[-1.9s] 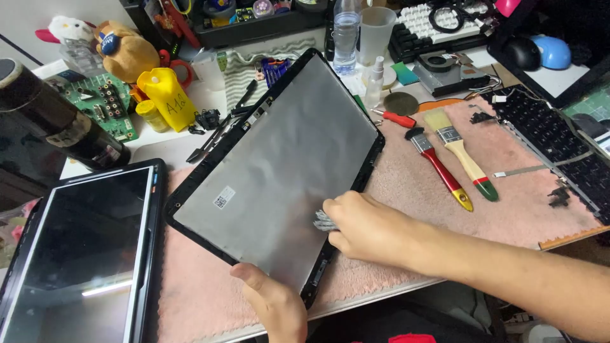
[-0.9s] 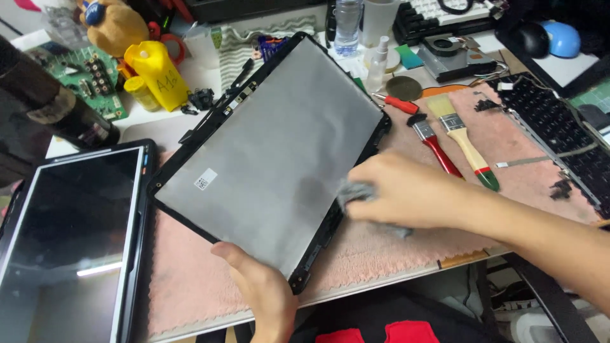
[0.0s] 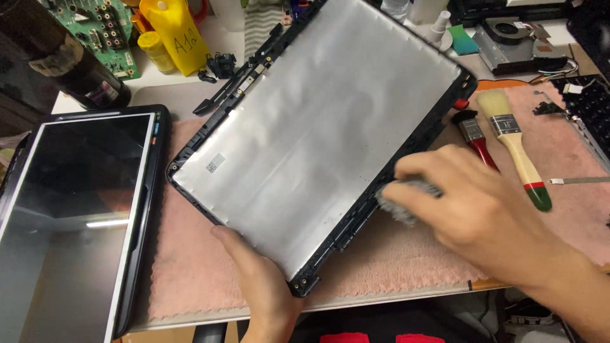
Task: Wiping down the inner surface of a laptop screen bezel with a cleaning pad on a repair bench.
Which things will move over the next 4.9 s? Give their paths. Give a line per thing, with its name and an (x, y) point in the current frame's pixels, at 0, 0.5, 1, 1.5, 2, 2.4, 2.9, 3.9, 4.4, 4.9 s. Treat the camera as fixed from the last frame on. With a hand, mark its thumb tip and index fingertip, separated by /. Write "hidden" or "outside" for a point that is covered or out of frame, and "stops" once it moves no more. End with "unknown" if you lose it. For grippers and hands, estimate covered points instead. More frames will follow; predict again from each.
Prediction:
black laptop lid with silver foil lining: (316, 135) (299, 160) (297, 164) (294, 167) (295, 166) (296, 162) (302, 161) stops
gray cleaning pad: (405, 198) (371, 223) (369, 227) (370, 230) (371, 227) (388, 196) (376, 207) (382, 199) (379, 210) (379, 218)
left hand: (218, 239)/(241, 209) (229, 237)/(289, 215) (239, 236)/(296, 258) (240, 236)/(280, 270) (242, 236)/(281, 269) (244, 235)/(276, 270) (243, 234)/(282, 267) (237, 230)/(274, 266) (236, 231)/(284, 263) (235, 233)/(280, 266)
right hand: (406, 202)/(396, 196) (381, 208)/(367, 210) (388, 222)/(365, 219) (389, 223)/(365, 219) (382, 226)/(363, 220) (382, 198)/(384, 197) (394, 206)/(369, 198) (372, 209)/(365, 201) (362, 220)/(359, 215) (367, 229)/(361, 223)

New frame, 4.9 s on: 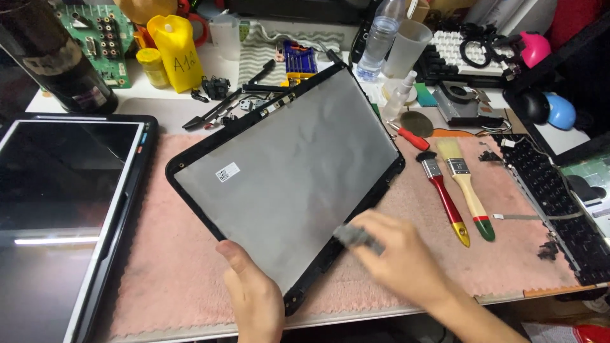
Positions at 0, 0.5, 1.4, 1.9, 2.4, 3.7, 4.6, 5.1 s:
black laptop lid with silver foil lining: (291, 183) (300, 179) (295, 167) (295, 178) (283, 178) (283, 177) (285, 179) (290, 171)
gray cleaning pad: (356, 237) (408, 222) (409, 237) (356, 241) (352, 243) (376, 230) (344, 229) (348, 228)
left hand: (219, 243)/(260, 280) (201, 230)/(240, 214) (184, 215)/(209, 190) (195, 209)/(248, 209) (196, 209)/(264, 223) (189, 209)/(234, 191) (193, 210)/(253, 206) (203, 227)/(218, 270)
right hand: (345, 247)/(339, 241) (391, 227)/(387, 216) (413, 237)/(386, 224) (378, 236)/(347, 226) (367, 233)/(341, 232) (360, 230)/(357, 219) (363, 222)/(339, 217) (346, 238)/(368, 242)

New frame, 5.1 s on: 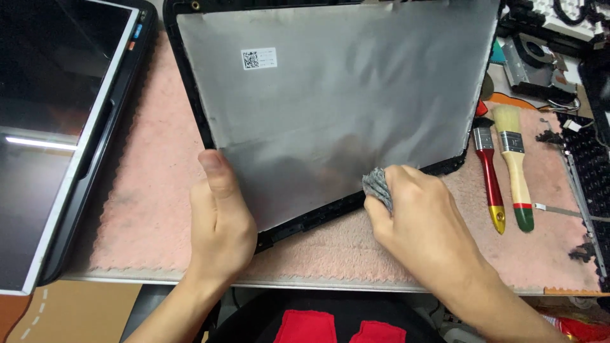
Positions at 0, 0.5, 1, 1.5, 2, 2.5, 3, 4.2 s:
gray cleaning pad: (377, 187) (448, 188) (411, 191) (394, 194) (418, 181) (417, 172) (419, 179) (426, 180)
left hand: (212, 156)/(224, 211) (205, 146)/(220, 203) (206, 136)/(257, 153) (206, 136)/(257, 185) (216, 145)/(226, 202) (214, 143)/(231, 200) (214, 143)/(244, 198) (209, 146)/(218, 203)
right hand: (372, 198)/(398, 207) (429, 173)/(425, 170) (425, 188)/(408, 177) (404, 195)/(389, 182) (405, 180)/(409, 185) (405, 177)/(414, 181) (406, 179)/(415, 189) (407, 178)/(421, 190)

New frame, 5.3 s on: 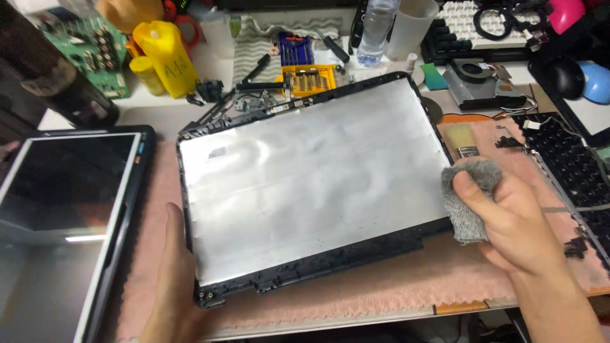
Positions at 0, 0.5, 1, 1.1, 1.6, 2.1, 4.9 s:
black laptop lid with silver foil lining: (313, 189) (311, 172) (252, 191) (255, 194) (263, 199) (267, 198) (257, 197)
gray cleaning pad: (469, 197) (456, 196) (390, 225) (371, 238) (372, 230) (374, 238) (369, 239)
left hand: (173, 208)/(239, 208) (349, 269)/(359, 255) (359, 243)/(336, 209) (368, 242)/(349, 210) (338, 222)/(345, 221) (351, 248)/(355, 225) (368, 224)/(385, 218)
right hand: (459, 176)/(451, 174) (449, 176)/(440, 171) (402, 219)/(384, 212) (395, 230)/(371, 226) (394, 233)/(366, 223) (396, 233)/(368, 230) (395, 230)/(365, 229)

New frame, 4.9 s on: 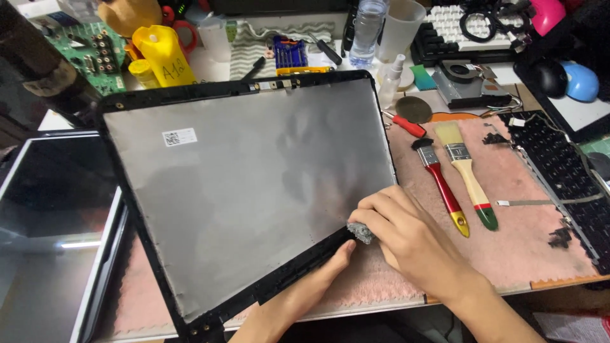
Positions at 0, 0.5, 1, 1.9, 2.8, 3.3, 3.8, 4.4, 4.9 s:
black laptop lid with silver foil lining: (253, 191) (260, 190) (255, 185) (255, 192) (253, 191) (251, 191) (240, 189) (235, 185) (261, 193)
gray cleaning pad: (360, 232) (354, 219) (389, 218) (379, 218) (396, 202) (402, 199) (405, 196) (396, 212) (396, 214)
left hand: (358, 215)/(375, 210) (353, 244)/(357, 225) (355, 242)/(348, 223) (355, 243)/(348, 229) (311, 232)/(345, 240) (348, 246)/(352, 239) (332, 238)/(344, 242) (335, 237)/(346, 244) (353, 244)/(325, 226)
right hand: (385, 223)/(356, 222) (361, 231)/(374, 241) (376, 227)/(391, 236) (370, 220)/(378, 230) (379, 209)/(379, 213) (386, 205)/(387, 206) (390, 199)/(402, 211) (382, 208)/(382, 210) (383, 213)/(387, 215)

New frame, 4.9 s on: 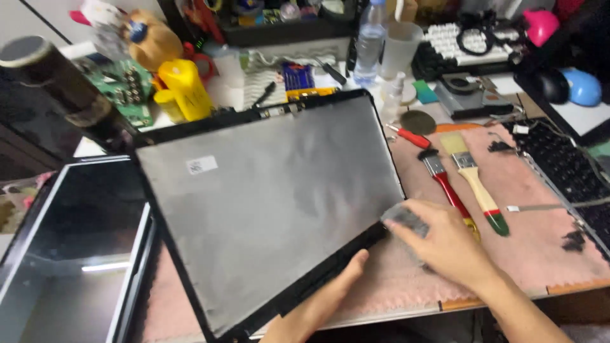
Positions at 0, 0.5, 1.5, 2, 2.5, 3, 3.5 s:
black laptop lid with silver foil lining: (274, 205) (295, 198) (317, 185) (268, 190) (261, 192) (250, 192) (294, 174)
gray cleaning pad: (405, 221) (435, 207) (455, 231) (354, 278) (340, 282) (374, 274) (349, 275)
left hand: (364, 250)/(337, 236) (363, 256)/(353, 253) (298, 236)/(328, 209) (348, 281)/(354, 242) (363, 280)/(359, 249) (305, 310)/(351, 238) (254, 266)/(313, 245)
right hand: (392, 221)/(397, 222) (426, 190)/(426, 165) (438, 214)/(440, 207) (339, 278)/(337, 271) (348, 283)/(328, 274) (351, 264)/(354, 260) (322, 270)/(326, 265)

